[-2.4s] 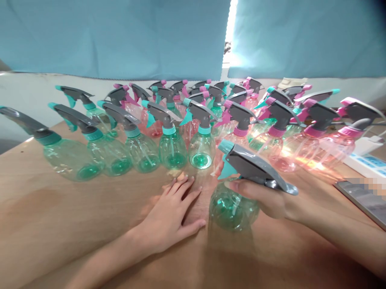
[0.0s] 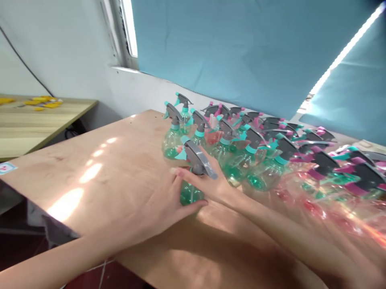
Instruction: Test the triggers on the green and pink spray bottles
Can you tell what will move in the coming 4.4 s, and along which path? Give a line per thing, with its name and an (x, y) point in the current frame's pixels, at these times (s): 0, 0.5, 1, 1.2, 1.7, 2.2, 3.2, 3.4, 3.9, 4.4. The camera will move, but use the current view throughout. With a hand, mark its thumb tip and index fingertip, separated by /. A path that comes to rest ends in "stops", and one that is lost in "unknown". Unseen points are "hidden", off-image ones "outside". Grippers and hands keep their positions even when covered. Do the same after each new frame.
green spray bottle with grey and teal trigger head: (193, 178) (141, 139) (150, 132) (151, 132) (153, 128) stops
green spray bottle with grey and teal trigger head: (174, 137) (174, 137) (171, 138) (171, 138) (169, 147) (215, 204) (287, 219) (299, 221) (301, 223) (302, 225)
left hand: (207, 198)/(198, 173) (150, 145)/(141, 133) (158, 136)/(149, 124) (159, 137)/(149, 124) (150, 153)/(141, 137) unknown
right hand: (176, 171)/(182, 155) (174, 114)/(176, 106) (169, 115)/(171, 105) (170, 115)/(170, 109) (164, 123)/(165, 114) (220, 181)/(213, 159) (317, 200)/(316, 195) (316, 201)/(322, 197) unknown

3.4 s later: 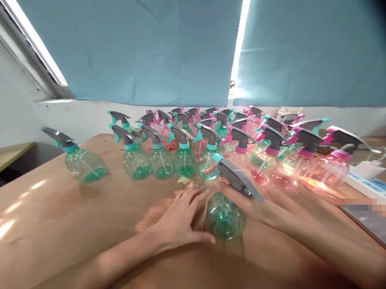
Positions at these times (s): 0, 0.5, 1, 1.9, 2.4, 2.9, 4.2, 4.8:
green spray bottle with grey and teal trigger head: (228, 206) (230, 206) (233, 207) (232, 205) (232, 205) (234, 195) stops
left hand: (216, 247)/(211, 191) (212, 238)/(207, 199) (211, 237)/(210, 200) stops

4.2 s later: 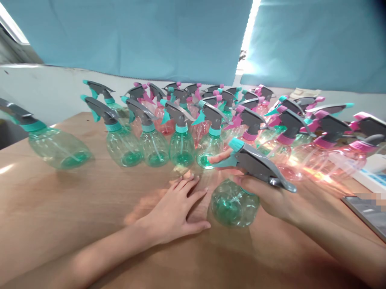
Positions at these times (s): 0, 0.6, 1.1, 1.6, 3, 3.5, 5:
right hand: (233, 176)/(219, 173) (228, 175)/(214, 148) (228, 173)/(214, 153) (230, 174)/(213, 153) (234, 178)/(218, 174) (232, 176)/(216, 151) (233, 177)/(218, 162)

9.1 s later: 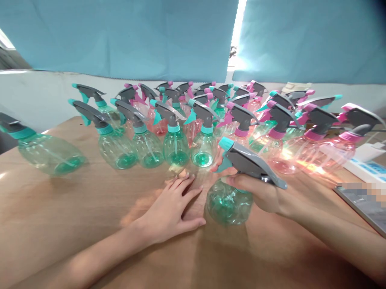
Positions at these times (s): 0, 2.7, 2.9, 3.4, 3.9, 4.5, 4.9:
green spray bottle with grey and teal trigger head: hidden (16, 228) (43, 196) (68, 161) (79, 153) (75, 152) (75, 146)
green spray bottle with grey and teal trigger head: (113, 143) (113, 143) (113, 143) (111, 151) (117, 150) (110, 157) (106, 181)

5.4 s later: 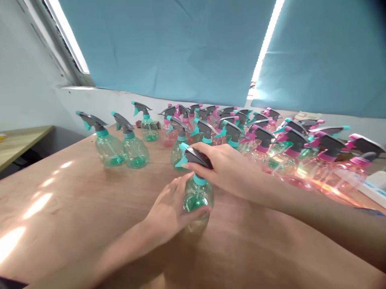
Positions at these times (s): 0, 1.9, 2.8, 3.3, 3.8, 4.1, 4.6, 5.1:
green spray bottle with grey and teal trigger head: (198, 191) (271, 192) (271, 191) (271, 192) (271, 192) (271, 191) (270, 192) (269, 193)
left hand: (207, 207)/(197, 175) (244, 231)/(232, 189) (241, 226)/(234, 194) (238, 224)/(234, 194) stops
right hand: (189, 165)/(200, 167) (259, 174)/(266, 185) (259, 176)/(250, 170) (259, 178)/(250, 170) (258, 179)/(253, 170) (258, 179)/(251, 168) (258, 181)/(251, 167) (262, 183)/(268, 184)

